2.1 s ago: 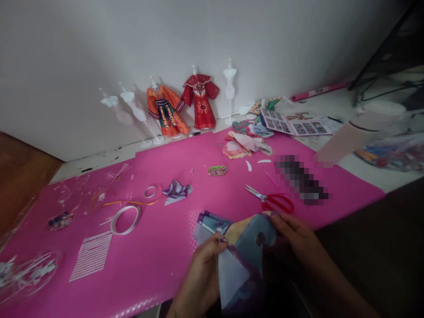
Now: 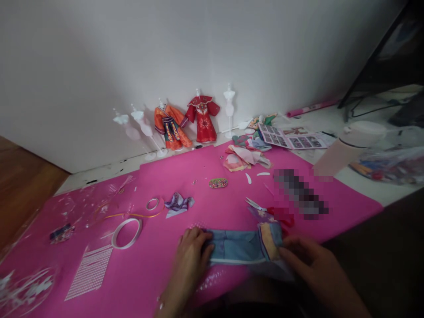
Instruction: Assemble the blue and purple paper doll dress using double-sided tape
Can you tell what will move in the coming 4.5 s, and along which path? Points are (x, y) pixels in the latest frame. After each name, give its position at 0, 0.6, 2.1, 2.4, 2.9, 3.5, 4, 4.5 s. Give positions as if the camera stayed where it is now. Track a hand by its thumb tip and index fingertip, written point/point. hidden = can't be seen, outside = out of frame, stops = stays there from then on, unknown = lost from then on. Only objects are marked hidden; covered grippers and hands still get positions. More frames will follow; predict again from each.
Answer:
blue and purple doll dress fabric: (240, 246) (232, 246) (222, 235) (222, 235) (222, 229) (222, 229) (218, 233) (217, 233)
left hand: (210, 244)/(214, 241) (194, 248)/(191, 252) (209, 282)/(211, 275) (222, 290)/(224, 269) (197, 268)/(200, 253) (187, 247)/(188, 240) (181, 251)/(184, 249) (186, 262)/(182, 251)
right hand: (279, 249)/(277, 251) (277, 237)/(278, 240) (252, 214)/(250, 211) (257, 220)/(251, 211) (252, 217)/(252, 214) (263, 224)/(254, 217) (258, 224)/(252, 217) (256, 222)/(251, 218)

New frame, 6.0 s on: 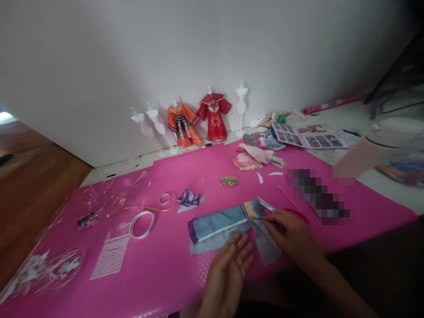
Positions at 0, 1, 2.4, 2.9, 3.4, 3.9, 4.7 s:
blue and purple doll dress fabric: (227, 225) (226, 229) (225, 235) (226, 236) (227, 236) (228, 237) (227, 239)
left hand: (234, 246)/(239, 235) (216, 243)/(212, 246) (216, 253)/(215, 243) (223, 257)/(222, 250) (225, 258)/(224, 251) unknown
right hand: (266, 222)/(261, 221) (238, 256)/(233, 253) (237, 239)/(248, 254) (229, 252)/(232, 260) (229, 257)/(225, 255) (232, 264)/(232, 265) (238, 273)/(232, 269)

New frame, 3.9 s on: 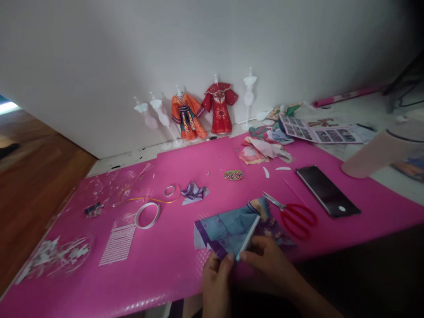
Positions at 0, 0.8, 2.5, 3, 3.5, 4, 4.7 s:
blue and purple doll dress fabric: (233, 230) (233, 232) (240, 244) (234, 239) (236, 236) stops
right hand: (237, 256)/(237, 257) (244, 266)/(238, 261) (273, 262)/(264, 264) (261, 258)/(263, 268) (260, 256)/(261, 260) (261, 259)/(261, 265) (263, 265)/(264, 273)

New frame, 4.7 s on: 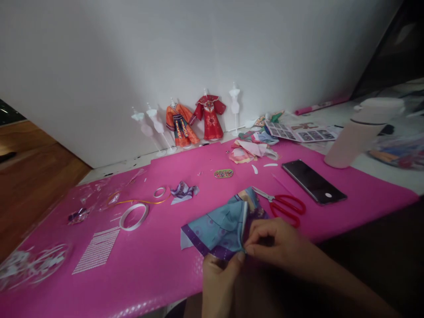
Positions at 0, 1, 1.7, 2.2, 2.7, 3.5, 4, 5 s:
right hand: (247, 250)/(248, 258) (253, 252)/(253, 263) (250, 248)/(253, 258) (250, 252)/(251, 256) (248, 254)/(251, 258) (248, 254)/(250, 259) (257, 253)/(251, 260) (261, 254)/(258, 265)

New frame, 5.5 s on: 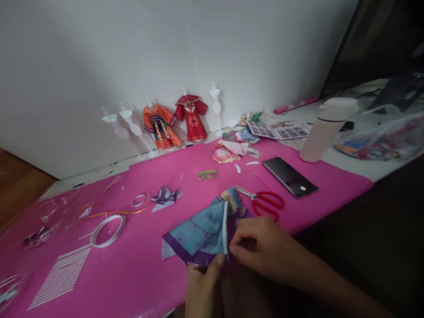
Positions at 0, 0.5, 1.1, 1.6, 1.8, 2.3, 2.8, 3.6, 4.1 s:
left hand: (222, 251)/(223, 248) (226, 248)/(225, 240) (225, 248)/(224, 240) (226, 247)/(224, 238) (229, 250)/(224, 239) (234, 254)/(229, 236) (238, 259)/(231, 240) (239, 260)/(232, 243) (239, 261)/(235, 244)
right hand: (236, 249)/(236, 258) (224, 249)/(231, 248) (226, 244)/(235, 246) (230, 251)/(236, 250) (233, 255)/(238, 253) (236, 261)/(239, 259) (238, 264)/(243, 262) stops

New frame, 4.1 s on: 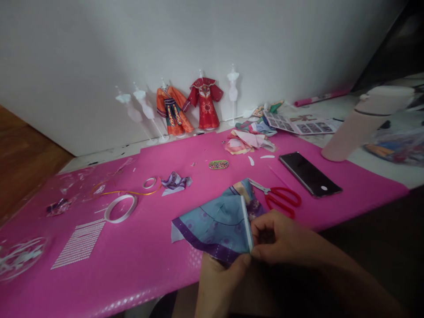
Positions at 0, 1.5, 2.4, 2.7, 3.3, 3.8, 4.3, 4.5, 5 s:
left hand: (254, 253)/(247, 235) (244, 249)/(238, 231) (246, 249)/(241, 235) (248, 249)/(241, 230) (247, 248)/(242, 229) (246, 249)/(240, 225) (247, 250)/(241, 225) (246, 248)/(240, 223) (249, 249)/(242, 230)
right hand: (251, 257)/(256, 257) (257, 251)/(251, 263) (257, 250)/(254, 261) (247, 249)/(250, 253) (247, 254)/(250, 257) stops

